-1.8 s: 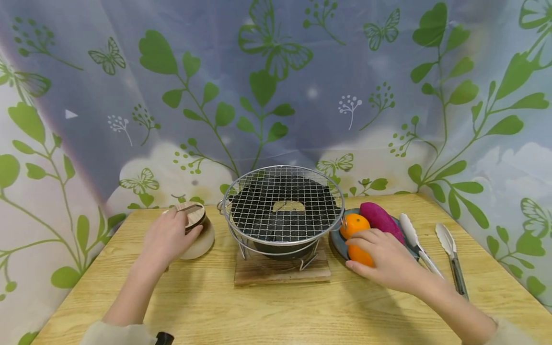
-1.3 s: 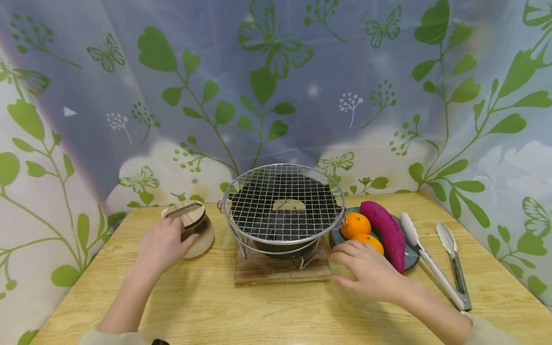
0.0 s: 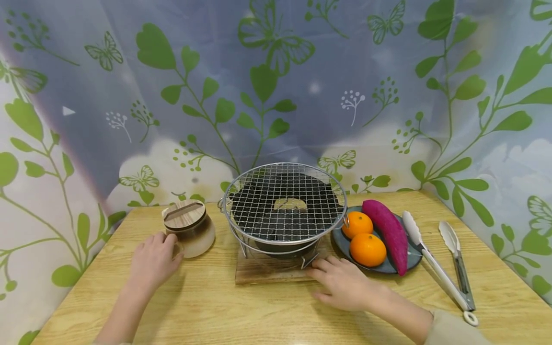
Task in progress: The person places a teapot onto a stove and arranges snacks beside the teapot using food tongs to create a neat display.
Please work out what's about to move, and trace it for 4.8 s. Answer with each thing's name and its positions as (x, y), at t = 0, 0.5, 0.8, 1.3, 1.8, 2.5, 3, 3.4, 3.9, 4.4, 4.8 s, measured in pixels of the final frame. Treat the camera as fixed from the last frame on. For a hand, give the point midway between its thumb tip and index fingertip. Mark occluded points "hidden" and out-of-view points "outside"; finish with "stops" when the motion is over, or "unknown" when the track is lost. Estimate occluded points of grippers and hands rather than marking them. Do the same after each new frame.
ceramic teapot with wooden lid and side handle: (190, 228) (190, 228) (190, 228) (190, 228) (190, 228) (190, 228) (191, 230) (191, 231) (190, 231) (185, 231) (176, 213)
left hand: (183, 246) (179, 245) (176, 249) (176, 247) (177, 247) (178, 247) (180, 248) (181, 248) (178, 250) (174, 250) (166, 235)

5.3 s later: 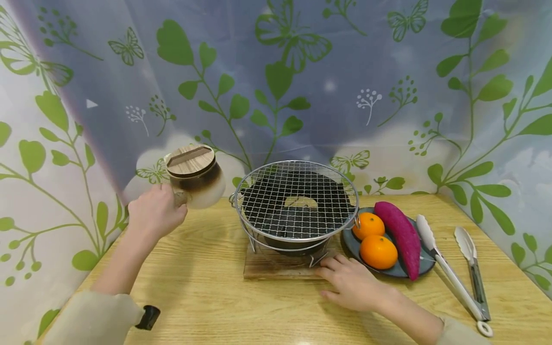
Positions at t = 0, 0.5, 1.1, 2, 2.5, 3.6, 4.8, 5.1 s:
ceramic teapot with wooden lid and side handle: (196, 177) (213, 157) (239, 150) (265, 160) stops
left hand: (180, 199) (195, 180) (219, 170) (246, 177) (248, 177) (249, 175) (255, 222) (261, 250)

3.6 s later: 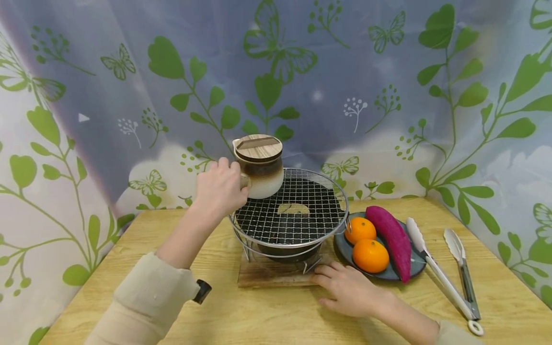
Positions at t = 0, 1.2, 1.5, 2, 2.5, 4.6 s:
left hand: (240, 182) (246, 228) (253, 256) (254, 266) (252, 273) (255, 274)
right hand: (312, 284) (320, 283) (322, 281) (338, 274) (373, 258) unknown

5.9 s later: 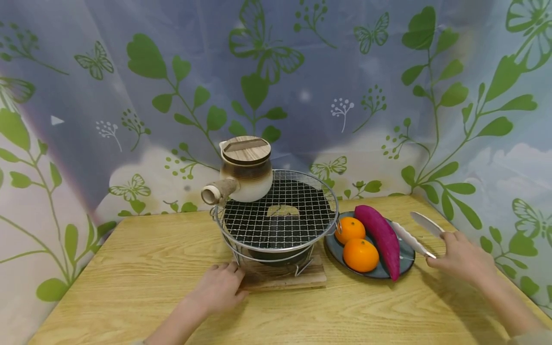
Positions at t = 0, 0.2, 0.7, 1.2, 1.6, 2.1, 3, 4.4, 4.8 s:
metal food tongs with white tips: (442, 254) (442, 252) (436, 254) (423, 269) (420, 275) (417, 277) (414, 277) (425, 272) (433, 265)
orange: (361, 255) (361, 255) (361, 255) (361, 255) (361, 255) (361, 255) (361, 255) (366, 244) (371, 231)
right hand: (427, 244) (425, 243) (419, 246) (404, 257) (400, 262) (396, 264) (395, 266) (402, 255) (411, 247)

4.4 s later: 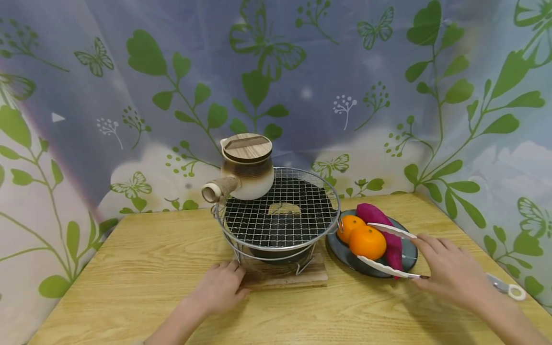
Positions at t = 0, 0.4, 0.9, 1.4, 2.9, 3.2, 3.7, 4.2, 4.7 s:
metal food tongs with white tips: (428, 272) (436, 265) (444, 260) (435, 251) (322, 235) (312, 233) (307, 230) stops
orange: (367, 243) (373, 230) (374, 220) (359, 209) (262, 215) (253, 214) stops
right hand: (404, 255) (414, 246) (421, 237) (408, 229) (310, 218) (299, 217) stops

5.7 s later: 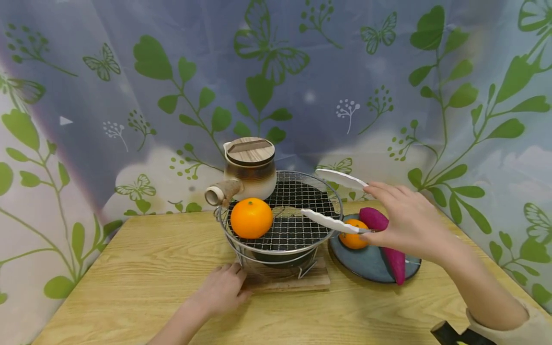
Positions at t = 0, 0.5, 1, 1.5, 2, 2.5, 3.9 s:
metal food tongs with white tips: (368, 225) (398, 231) (408, 233) (411, 244) (409, 255) (402, 260) (397, 258)
right hand: (357, 210) (385, 217) (396, 221) (394, 233) (390, 240) (386, 248) (382, 248)

